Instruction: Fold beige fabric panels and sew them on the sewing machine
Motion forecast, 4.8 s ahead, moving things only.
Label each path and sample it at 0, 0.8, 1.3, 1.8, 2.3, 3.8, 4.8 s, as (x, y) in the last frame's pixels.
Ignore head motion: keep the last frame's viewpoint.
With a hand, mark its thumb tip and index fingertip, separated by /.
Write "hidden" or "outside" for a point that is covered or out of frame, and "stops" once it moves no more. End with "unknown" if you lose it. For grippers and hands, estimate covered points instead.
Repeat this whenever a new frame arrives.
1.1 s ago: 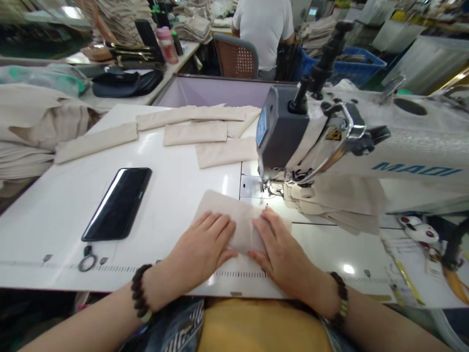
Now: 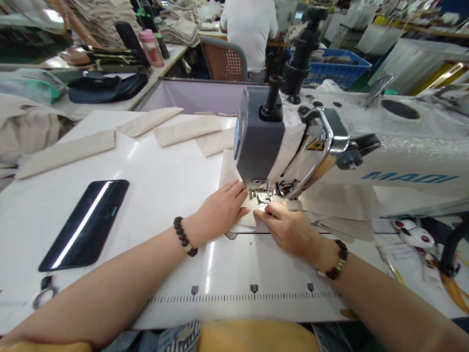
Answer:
beige fabric panel: (239, 186) (238, 185) (234, 172) (233, 169) (206, 195) (209, 187) (192, 176)
left hand: (250, 208)/(250, 194) (248, 224)/(247, 224) (250, 209)/(249, 208) (248, 206)/(248, 203) (253, 222)/(241, 220) (246, 208)/(251, 203) (178, 164)/(194, 137)

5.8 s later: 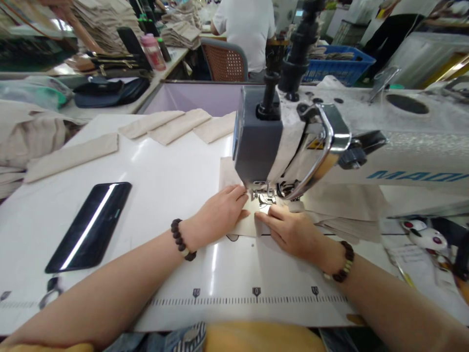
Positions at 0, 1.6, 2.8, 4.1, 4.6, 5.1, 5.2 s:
beige fabric panel: (238, 192) (234, 176) (211, 218) (210, 187) (206, 185) (195, 153) (195, 153)
left hand: (250, 210)/(247, 205) (249, 212)/(248, 213) (252, 240)/(249, 243) (247, 204)/(254, 199) (244, 206)/(249, 199) (234, 194)/(232, 176) (234, 197)/(234, 184)
right hand: (270, 224)/(258, 219) (269, 216)/(256, 207) (270, 229)/(263, 232) (268, 216)/(256, 208) (270, 218)/(256, 207) (274, 224)/(268, 215) (291, 217)/(290, 214)

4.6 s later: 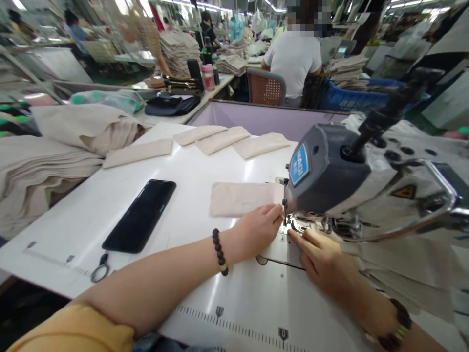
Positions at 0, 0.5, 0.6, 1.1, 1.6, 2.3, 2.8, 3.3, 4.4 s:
beige fabric panel: (245, 198) (238, 166) stops
beige fabric panel: (396, 262) (396, 262) (396, 262) (401, 250) (401, 256) outside (318, 337) (272, 278) (258, 274)
left hand: (277, 227)/(282, 221) (266, 212)/(266, 193) (266, 215)/(267, 202) (275, 234)/(276, 226) (275, 260)/(280, 249) (319, 335)/(340, 337) unknown
right hand: (303, 247)/(288, 231) (313, 256)/(305, 244) (336, 254)/(332, 249) (364, 252)/(359, 253) (374, 246)/(365, 248) outside outside (328, 307)/(328, 258) (307, 291)/(296, 267)

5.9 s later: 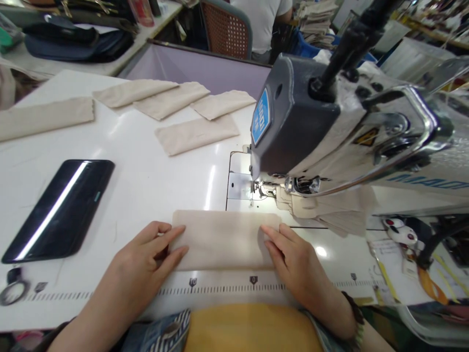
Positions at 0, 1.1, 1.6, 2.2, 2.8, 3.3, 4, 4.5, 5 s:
beige fabric panel: (224, 240) (225, 240) (230, 242) (231, 239) (235, 201) (240, 181) (240, 180) (239, 178) (236, 164)
left hand: (183, 243)/(185, 229) (184, 239)/(186, 231) (201, 247)/(221, 234) (227, 263)/(225, 220) (235, 215)/(235, 195) (251, 206)/(247, 194) (252, 201)/(250, 188) (249, 221)/(244, 224) (250, 203)/(250, 204)
right hand: (272, 240)/(260, 228) (271, 241)/(269, 230) (263, 248)/(244, 239) (242, 261)/(234, 234) (268, 239)/(252, 235) (273, 216)/(257, 210) (271, 211)/(256, 207) (266, 222)/(257, 219) (268, 209)/(254, 198)

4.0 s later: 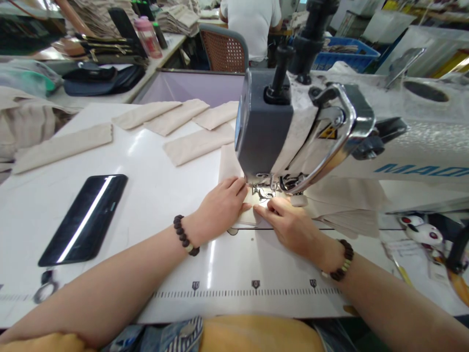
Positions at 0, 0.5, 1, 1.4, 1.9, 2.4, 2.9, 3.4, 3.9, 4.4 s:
beige fabric panel: (238, 184) (237, 182) (233, 169) (233, 165) (230, 163) (203, 200) (207, 212) (208, 198) (208, 178) (208, 177)
left hand: (251, 204)/(250, 191) (249, 223)/(245, 228) (250, 206)/(251, 207) (251, 203)/(251, 199) (250, 203)/(250, 198) (257, 218)/(245, 215) (254, 235)/(249, 236) (249, 221)/(252, 222) (248, 203)/(253, 202) (247, 199)/(255, 193)
right hand: (270, 213)/(255, 209) (264, 224)/(258, 222) (268, 211)/(253, 201) (269, 210)/(255, 199) (269, 209)/(254, 200) (271, 209)/(256, 200) (267, 226)/(263, 231) (266, 218)/(258, 217) (271, 210)/(256, 201) (271, 212)/(256, 200)

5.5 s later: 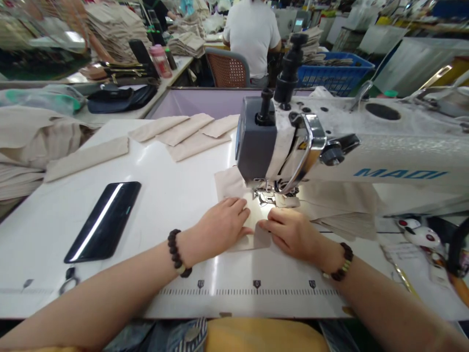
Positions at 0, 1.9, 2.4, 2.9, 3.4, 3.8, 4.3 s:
beige fabric panel: (242, 205) (237, 179) (235, 175) (210, 202) (215, 214) (215, 201) (215, 187)
left hand: (253, 232)/(248, 218) (251, 208)/(248, 211) (252, 206)/(250, 204) (254, 230)/(248, 221) (253, 235)/(254, 239) (250, 217)/(257, 220) (248, 203)/(255, 201)
right hand: (269, 227)/(261, 229) (269, 216)/(256, 208) (270, 214)/(257, 205) (270, 218)/(259, 216) (268, 232)/(266, 239) (269, 219)/(259, 217) (271, 216)/(257, 206)

